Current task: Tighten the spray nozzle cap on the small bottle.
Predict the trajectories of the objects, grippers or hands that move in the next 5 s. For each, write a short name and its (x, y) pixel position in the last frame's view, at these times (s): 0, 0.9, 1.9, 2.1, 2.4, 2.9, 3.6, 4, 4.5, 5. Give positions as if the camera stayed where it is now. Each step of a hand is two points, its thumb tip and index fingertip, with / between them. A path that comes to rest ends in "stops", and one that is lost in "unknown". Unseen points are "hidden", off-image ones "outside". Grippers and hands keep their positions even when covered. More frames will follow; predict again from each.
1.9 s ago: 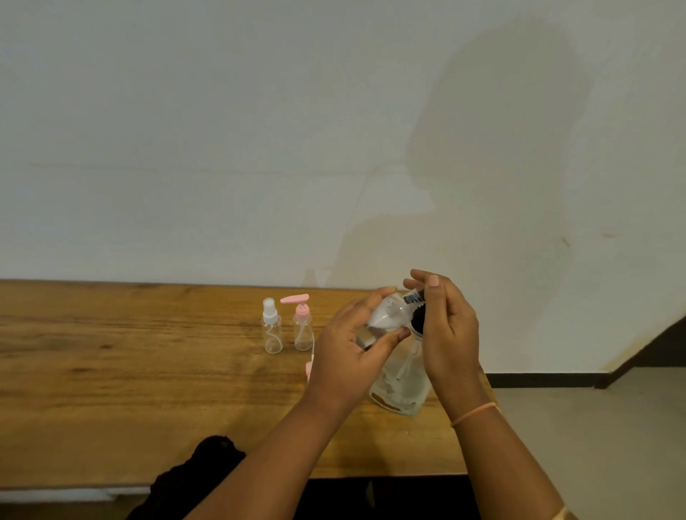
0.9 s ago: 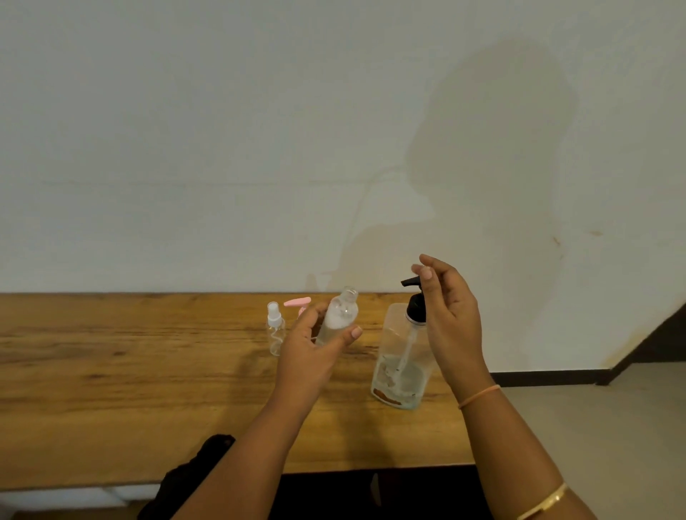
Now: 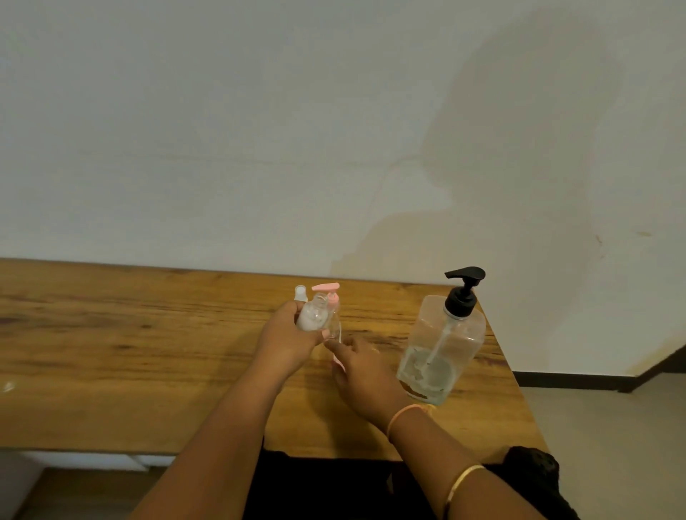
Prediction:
small clear spray bottle: (314, 316) (316, 311) (344, 315) (353, 314) (361, 319) (367, 317) (368, 321) (370, 318) stops
pink spray nozzle cap: (339, 361) (363, 313) (382, 289) (380, 291) (378, 291) (381, 281) (377, 285) (377, 281) (381, 282) (383, 281)
left hand: (331, 329)/(319, 309) (334, 319)/(321, 302) (362, 327)/(352, 296) (376, 327)/(366, 296) (382, 334)/(374, 300) (388, 330)/(377, 301) (391, 332)/(379, 300) (392, 329)/(383, 300) (395, 330)/(386, 299) (395, 330)/(391, 304)
right hand: (331, 358)/(324, 334) (353, 312)/(358, 289) (373, 290)/(369, 258) (376, 295)/(364, 267) (378, 292)/(369, 252) (365, 279)/(379, 251) (371, 290)/(371, 250) (369, 289)/(365, 257) (371, 292)/(366, 265) (376, 289)/(364, 266)

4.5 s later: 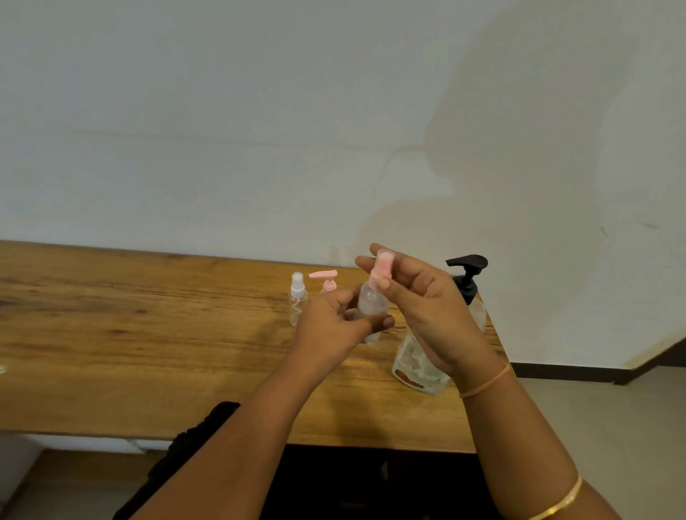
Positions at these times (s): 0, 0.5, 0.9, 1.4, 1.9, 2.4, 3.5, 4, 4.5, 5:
small clear spray bottle: (372, 307) (376, 307) (371, 307) (375, 308) (377, 313) (374, 312) (354, 308) (356, 317) (350, 304) (358, 304)
pink spray nozzle cap: (382, 268) (384, 268) (378, 268) (379, 269) (384, 274) (381, 274) (362, 278) (362, 290) (359, 283) (362, 284)
left hand: (395, 318)/(386, 286) (396, 318)/(392, 291) (392, 312)/(388, 297) (392, 311)/(390, 293) (391, 325)/(394, 305) (390, 322)/(391, 301) (376, 316)/(369, 296) (327, 320)/(319, 293) (324, 319)/(320, 295) (333, 310)/(321, 292)
right hand: (371, 278)/(367, 250) (377, 276)/(365, 252) (365, 273)/(365, 259) (369, 280)/(363, 255) (369, 278)/(365, 265) (363, 285)/(358, 273) (346, 301)/(355, 276) (352, 311)/(359, 295) (355, 302)/(363, 284) (349, 316)/(375, 296)

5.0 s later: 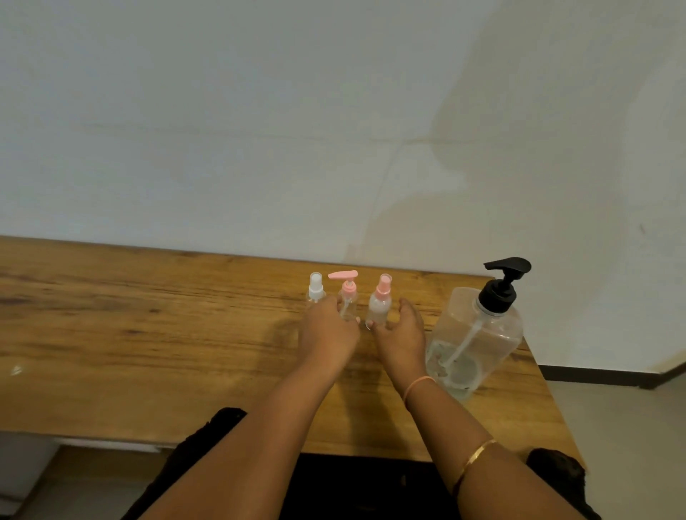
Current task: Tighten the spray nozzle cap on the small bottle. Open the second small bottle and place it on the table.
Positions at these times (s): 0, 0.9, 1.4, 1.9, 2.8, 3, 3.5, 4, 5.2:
small clear pump bottle: (346, 309) (364, 321) (405, 378) (408, 348) (400, 335) (398, 332) (400, 334) (387, 325) (342, 298)
pink pump cap with tube: (347, 283) (360, 296) (396, 325) (417, 306) (414, 292) (411, 287) (422, 299) (433, 295) (381, 354)
left hand: (355, 312)/(341, 292) (359, 294)/(354, 296) (397, 330)/(389, 312) (415, 339)/(405, 320) (411, 328)/(401, 310) (403, 324)/(397, 303) (409, 326)/(398, 295) (391, 326)/(382, 293) (353, 298)/(338, 280)
right hand: (371, 318)/(397, 297) (388, 323)/(392, 301) (381, 330)/(389, 319) (386, 312)/(392, 300) (389, 302)/(439, 258) (390, 298)/(459, 242) (397, 300)/(447, 239) (411, 292)/(447, 242) (370, 355)/(377, 350)

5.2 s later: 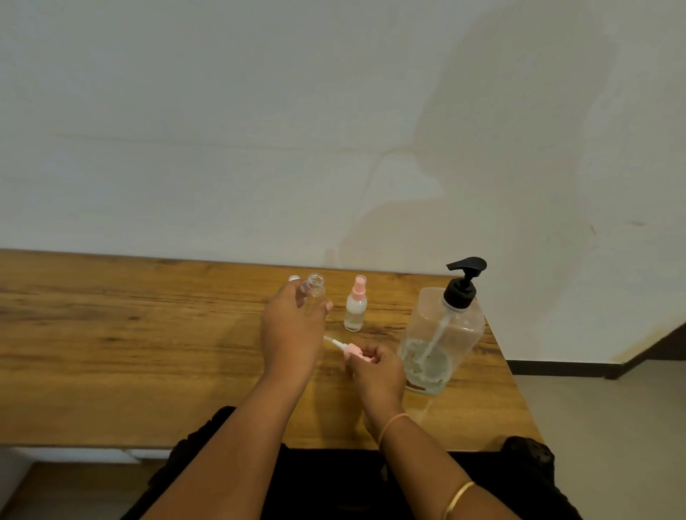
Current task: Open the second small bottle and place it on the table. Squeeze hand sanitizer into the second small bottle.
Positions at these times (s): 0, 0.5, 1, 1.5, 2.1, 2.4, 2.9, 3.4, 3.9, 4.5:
small clear pump bottle: (311, 296) (312, 297) (314, 299) (372, 300) (417, 292) (427, 289) stops
pink pump cap with tube: (355, 352) (356, 365) (350, 372) (366, 385) stops
left hand: (327, 299)/(313, 283) (328, 301)/(316, 285) (332, 304)/(317, 288) (400, 305)/(386, 276) (456, 302)/(426, 265) (457, 301)/(436, 253) (449, 295)/(437, 251) (455, 299)/(446, 256) stops
right hand: (345, 353)/(352, 348) (349, 356)/(353, 364) (353, 350)/(363, 345) (434, 269)/(430, 256) (475, 276)/(464, 260) (477, 280)/(465, 267) (470, 279)/(458, 265) (473, 286)/(462, 270) (470, 291)/(459, 273) (467, 290)/(459, 272)

